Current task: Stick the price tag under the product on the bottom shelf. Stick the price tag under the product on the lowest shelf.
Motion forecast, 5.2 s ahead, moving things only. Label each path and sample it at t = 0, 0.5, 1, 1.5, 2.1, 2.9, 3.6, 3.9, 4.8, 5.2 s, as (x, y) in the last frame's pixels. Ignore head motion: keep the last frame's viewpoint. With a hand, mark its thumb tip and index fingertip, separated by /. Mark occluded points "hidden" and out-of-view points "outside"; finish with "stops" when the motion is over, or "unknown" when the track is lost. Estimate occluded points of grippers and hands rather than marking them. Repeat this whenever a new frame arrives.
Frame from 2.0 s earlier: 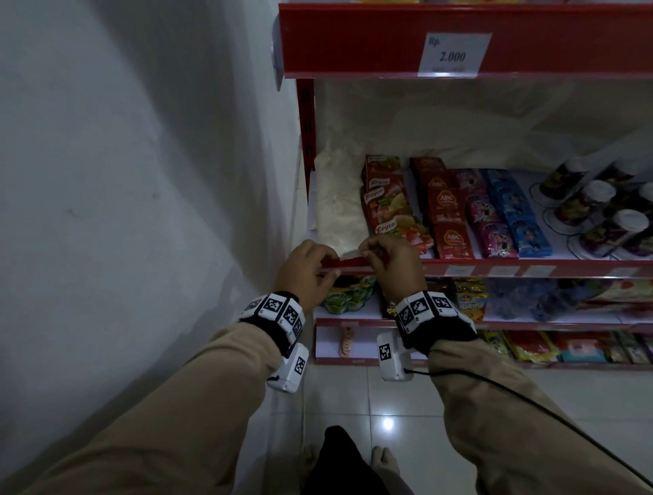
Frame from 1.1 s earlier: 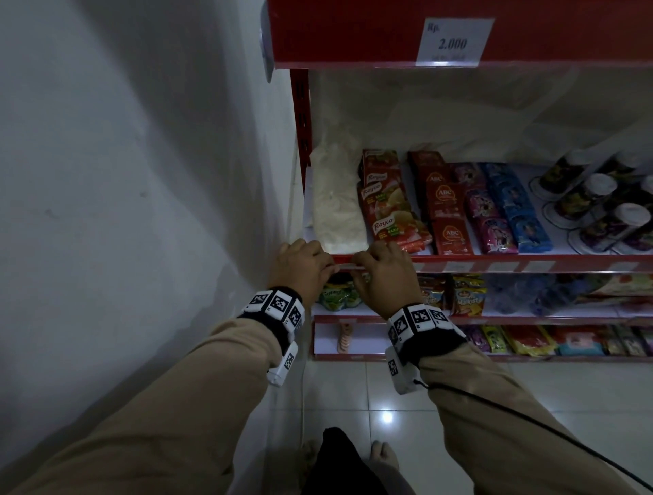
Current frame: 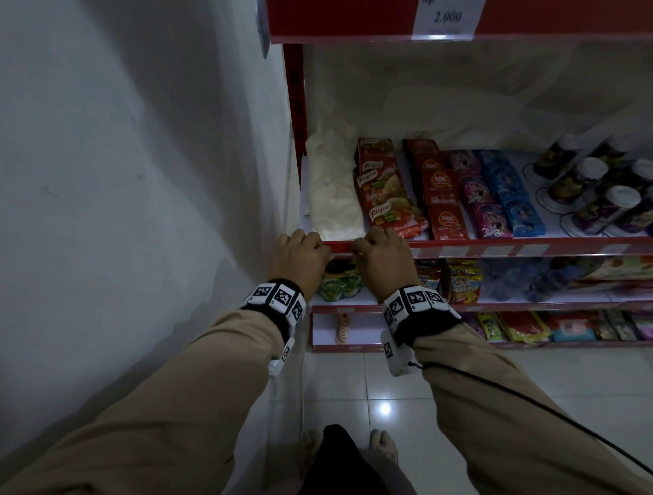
left hand: (325, 256)/(322, 253) (318, 249)/(319, 244) (310, 258)/(311, 244) (339, 304)/(336, 293) (341, 331)/(338, 321) (341, 318)/(337, 306) (339, 319)/(334, 313) (338, 320)/(335, 313) (335, 314)/(332, 311) (337, 315)/(334, 310)
right hand: (360, 256)/(359, 251) (369, 254)/(365, 247) (379, 262)/(377, 253) (392, 310)/(391, 303) (371, 329)/(370, 321) (350, 320)/(360, 309) (353, 315)/(350, 307) (351, 313)/(347, 310) stops

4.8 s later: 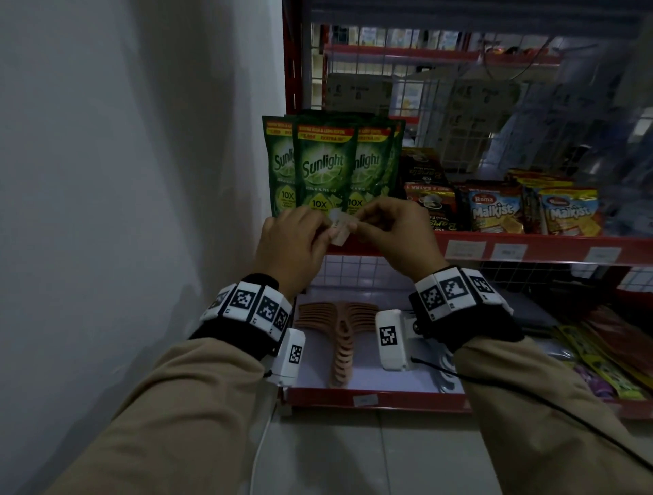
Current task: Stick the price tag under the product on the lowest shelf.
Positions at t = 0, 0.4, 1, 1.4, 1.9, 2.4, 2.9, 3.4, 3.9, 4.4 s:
white price tag: (342, 227) (342, 234) (330, 228) (332, 243) (325, 244) (324, 245) (326, 243) (321, 242) stops
white price tag: (465, 249) (465, 249) (465, 249) (465, 249) (465, 249) (465, 249) (465, 249) (450, 249) (436, 249) (444, 226)
left hand: (330, 231)/(324, 230) (332, 235)/(327, 229) (321, 233)/(317, 224) (319, 233)/(316, 226) (313, 233)/(311, 230) (314, 232)/(313, 228) (311, 236)/(311, 228) (409, 264)/(410, 231) (434, 261)/(436, 233) (442, 233)/(432, 221)
right hand: (353, 223)/(358, 220) (360, 219)/(350, 215) (344, 225)/(340, 220) (344, 239)/(340, 231) (343, 241)/(340, 233) (341, 241)/(341, 233) (354, 246)/(353, 231) (449, 251)/(458, 236) (458, 252)/(458, 243) (462, 233)/(468, 217)

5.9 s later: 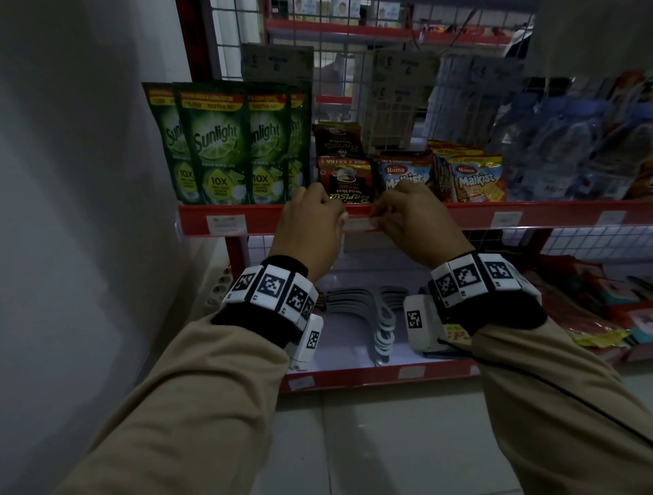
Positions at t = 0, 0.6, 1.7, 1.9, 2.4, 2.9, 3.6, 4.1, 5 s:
white price tag: (357, 223) (359, 222) (343, 205) (343, 205) hidden hidden hidden hidden hidden
white price tag: (411, 371) (411, 371) (411, 371) (411, 371) (411, 371) (411, 371) (407, 374) (385, 367) (391, 365)
left hand: (342, 209)/(336, 211) (337, 222)/(336, 212) (378, 403)/(377, 365) (377, 405)/(377, 367) (376, 398)/(380, 369) (375, 396)/(381, 376) (376, 396)/(381, 377) (379, 368)/(376, 370) (381, 369)/(375, 371)
right hand: (375, 219)/(374, 212) (386, 221)/(382, 209) (411, 397)/(403, 373) (413, 399)/(404, 372) (405, 387)/(405, 374) (414, 383)/(409, 371) (409, 383)/(406, 372) (395, 370)/(396, 368) (400, 371)/(403, 366)

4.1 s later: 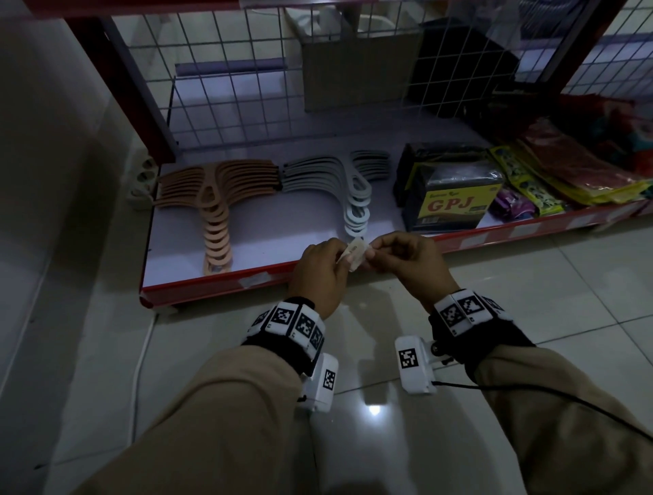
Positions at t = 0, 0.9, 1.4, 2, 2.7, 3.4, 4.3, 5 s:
white price tag: (354, 253) (364, 250) (375, 243) (369, 259) (368, 263) hidden (359, 263) (359, 263)
white price tag: (254, 279) (254, 279) (254, 279) (254, 279) (254, 279) (254, 279) (254, 279) (240, 270)
left hand: (350, 254)/(347, 256) (352, 255)/(346, 257) (346, 258)/(350, 256) (353, 260)/(352, 256) (347, 264)/(348, 260) (276, 294)/(287, 273) (198, 316)/(197, 281) (195, 321)/(202, 295)
right hand: (370, 254)/(371, 251) (377, 255)/(381, 248) (392, 241)/(391, 239) (385, 260)/(380, 254) (387, 259)/(381, 256) (328, 290)/(320, 264) (260, 302)/(255, 281) (228, 298)/(231, 287)

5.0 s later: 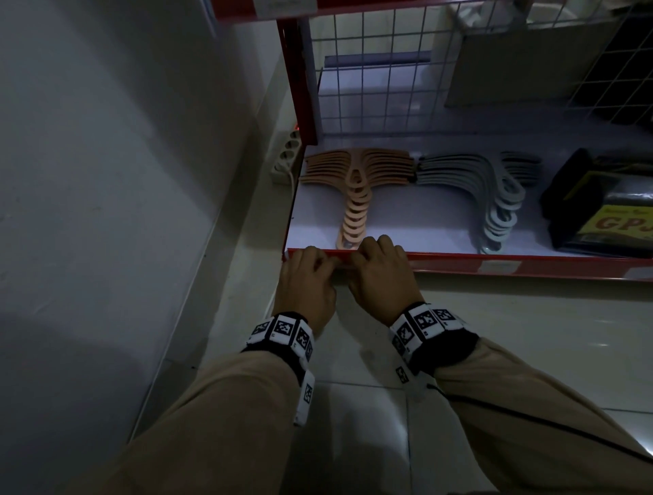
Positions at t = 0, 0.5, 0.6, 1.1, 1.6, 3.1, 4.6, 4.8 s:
left hand: (327, 287)/(335, 265) (350, 257)/(344, 252) (346, 259)/(342, 255) (339, 268)/(336, 250) (336, 263)/(332, 255) (328, 263)/(331, 252) outside outside
right hand: (357, 273)/(360, 264) (363, 257)/(366, 246) (361, 262)/(365, 247) (375, 241)/(369, 238) (365, 261)/(362, 250) (383, 268)/(374, 258) outside outside

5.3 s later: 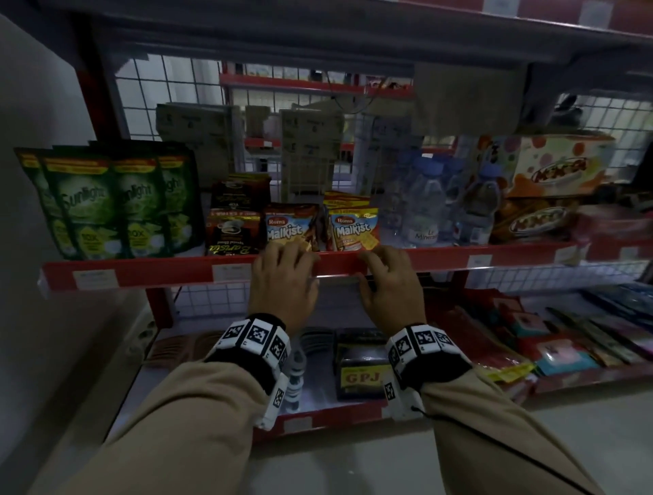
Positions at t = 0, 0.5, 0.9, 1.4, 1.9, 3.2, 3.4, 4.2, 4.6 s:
white price tag: (301, 270) (301, 270) (301, 270) (301, 270) (298, 270) (308, 239) (298, 249) (304, 267) (303, 269)
left hand: (314, 284)/(310, 262) (299, 280)/(301, 253) (287, 284)/(297, 255) (285, 279)/(289, 259) (282, 276)/(290, 254) (280, 250)/(283, 237) (272, 258)/(282, 242) (286, 262)/(277, 263) (287, 264)/(281, 262)
right hand: (363, 278)/(365, 258) (347, 267)/(365, 258) (343, 268)/(360, 258) (316, 267)/(315, 260) (305, 268)/(308, 261) (322, 241)/(318, 237) (312, 248)/(308, 247) (315, 260)/(312, 255) (314, 264)/(314, 259)

